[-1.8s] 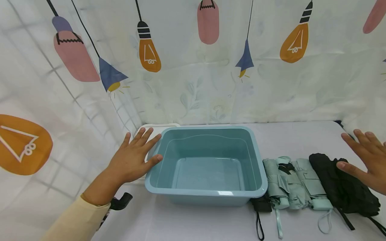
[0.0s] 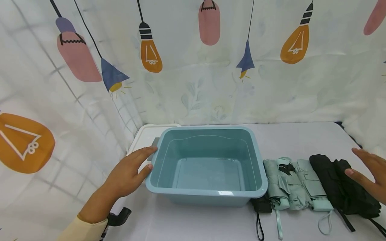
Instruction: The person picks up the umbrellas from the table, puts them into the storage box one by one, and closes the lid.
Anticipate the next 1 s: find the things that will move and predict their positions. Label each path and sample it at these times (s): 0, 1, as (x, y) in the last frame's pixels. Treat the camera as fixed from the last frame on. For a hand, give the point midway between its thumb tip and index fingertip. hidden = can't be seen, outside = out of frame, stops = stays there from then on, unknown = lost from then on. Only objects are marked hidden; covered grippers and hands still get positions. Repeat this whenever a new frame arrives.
right hand: (348, 156) (353, 163)

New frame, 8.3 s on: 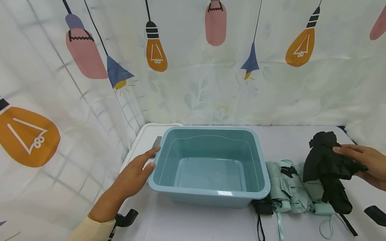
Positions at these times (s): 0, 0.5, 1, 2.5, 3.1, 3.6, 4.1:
loosely folded black umbrella: hidden (326, 156) hidden (309, 151) (303, 149) (296, 149) (291, 148)

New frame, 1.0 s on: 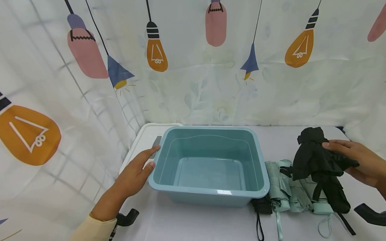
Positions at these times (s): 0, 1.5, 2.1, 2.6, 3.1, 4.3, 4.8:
loosely folded black umbrella: hidden (308, 151) (302, 149) (295, 148) (290, 147) (274, 149) (270, 151)

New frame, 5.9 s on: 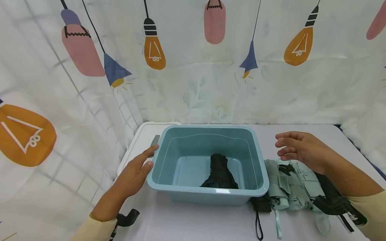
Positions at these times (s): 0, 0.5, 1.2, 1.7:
right hand: (276, 139) (282, 143) (297, 149) (305, 152)

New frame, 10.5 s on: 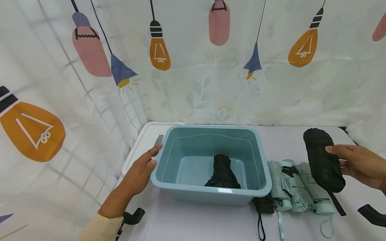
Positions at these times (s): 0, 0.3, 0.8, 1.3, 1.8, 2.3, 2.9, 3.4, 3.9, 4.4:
tightly rolled black umbrella: (324, 161) (320, 159) (314, 157) (308, 155) (304, 153) (297, 153) (291, 152) (283, 151) (278, 151) (272, 151)
right hand: (324, 149) (319, 148) (313, 145) (308, 143) (304, 142) (298, 141) (289, 140) (281, 139) (276, 138) (270, 138)

